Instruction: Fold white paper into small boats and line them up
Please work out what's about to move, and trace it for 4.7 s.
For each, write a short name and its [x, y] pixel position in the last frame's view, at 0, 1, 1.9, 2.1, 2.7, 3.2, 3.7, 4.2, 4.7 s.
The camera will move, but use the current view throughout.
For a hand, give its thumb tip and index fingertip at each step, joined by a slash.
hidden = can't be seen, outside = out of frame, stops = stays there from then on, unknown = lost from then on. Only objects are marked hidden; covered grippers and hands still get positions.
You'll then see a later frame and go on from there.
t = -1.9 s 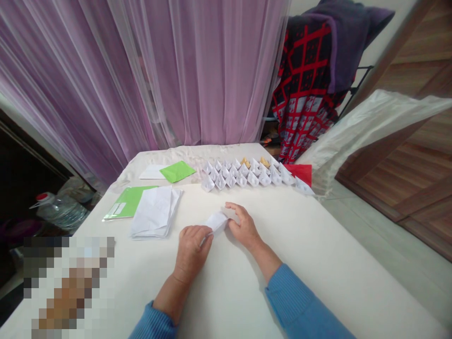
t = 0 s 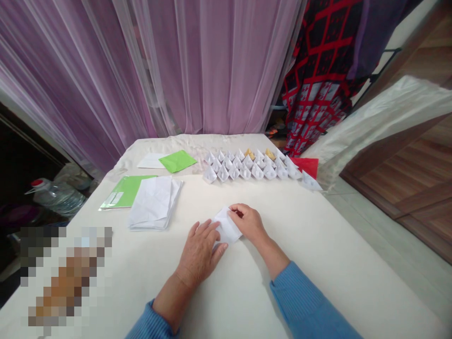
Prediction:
small folded white paper: [226, 227] [220, 234] [220, 230] [220, 231] [220, 231] [219, 231] [217, 236] [215, 236] [216, 232]
left hand: [223, 244]/[220, 242] [228, 251]/[224, 231] [224, 250]/[227, 238] [225, 251]/[228, 239] [224, 251]/[228, 238] [221, 246]/[223, 237] [205, 228]/[203, 226] [218, 218]/[214, 217] [217, 212]/[213, 214]
right hand: [230, 212]/[228, 212] [231, 226]/[227, 228] [232, 229]/[226, 232] [231, 230]/[226, 233] [231, 230]/[227, 234] [229, 229]/[227, 231] stops

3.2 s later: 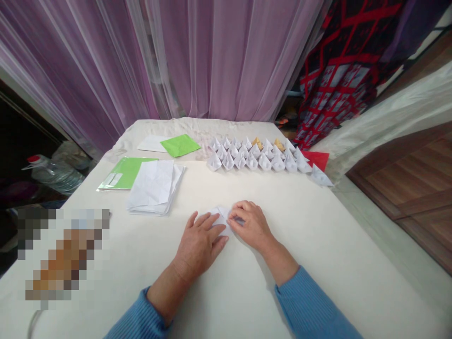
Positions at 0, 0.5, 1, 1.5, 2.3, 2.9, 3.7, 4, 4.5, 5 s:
left hand: [222, 234]/[224, 226] [207, 216]/[204, 214] [221, 207]/[216, 205] [219, 200]/[215, 203] [211, 216]/[213, 209] [214, 219]/[219, 209] [217, 222]/[217, 208] stops

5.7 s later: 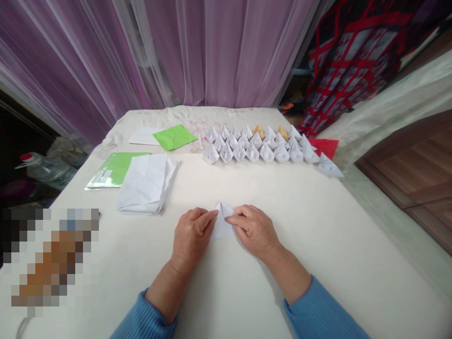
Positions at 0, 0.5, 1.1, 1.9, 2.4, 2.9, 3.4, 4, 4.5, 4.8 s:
left hand: [214, 217]/[217, 212] [216, 218]/[220, 215] [218, 221]/[222, 220] [217, 221]/[222, 221] [217, 213]/[212, 207] [216, 206]/[214, 209] [217, 208]/[217, 209] [213, 224]/[220, 216] [207, 225]/[221, 218] [215, 219]/[219, 207]

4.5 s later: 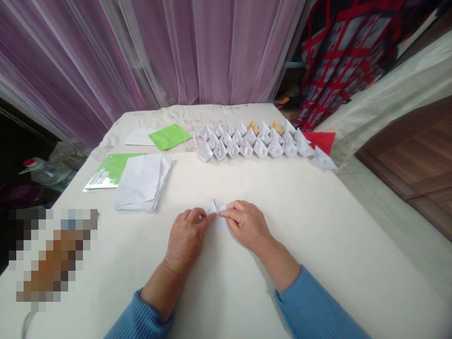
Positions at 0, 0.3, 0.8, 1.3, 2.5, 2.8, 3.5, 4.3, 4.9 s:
left hand: [202, 221]/[215, 215] [209, 216]/[213, 204] [206, 204]/[205, 207] [207, 214]/[212, 206] [212, 218]/[215, 215] [212, 219]/[216, 216] [217, 228]/[219, 218] [220, 237]/[217, 222] [219, 239]/[219, 222]
right hand: [231, 216]/[220, 217] [230, 216]/[221, 217] [230, 216]/[220, 217] [230, 215]/[220, 217] [230, 216]/[220, 217] [230, 216]/[220, 217] [231, 217]/[219, 217] [231, 211]/[226, 211] [216, 218]/[209, 210]

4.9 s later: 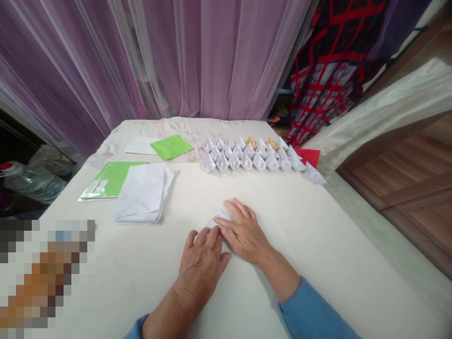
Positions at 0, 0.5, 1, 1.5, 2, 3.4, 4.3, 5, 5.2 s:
right hand: [222, 229]/[213, 220] [220, 229]/[212, 220] [221, 226]/[214, 217] [220, 228]/[213, 218] [224, 226]/[218, 214] [222, 224]/[216, 215] [226, 231]/[218, 225] [224, 225]/[218, 215] [223, 223]/[218, 211]

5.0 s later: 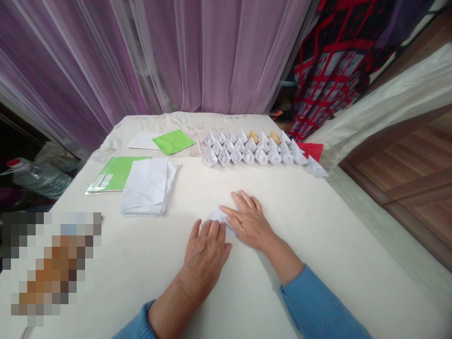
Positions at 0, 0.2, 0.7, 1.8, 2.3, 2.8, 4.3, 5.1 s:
left hand: [227, 241]/[226, 225] [227, 242]/[225, 227] [226, 239]/[225, 226] [231, 238]/[220, 222] [228, 237]/[220, 223] [226, 237]/[220, 224] [219, 242]/[213, 227] [235, 247]/[229, 220]

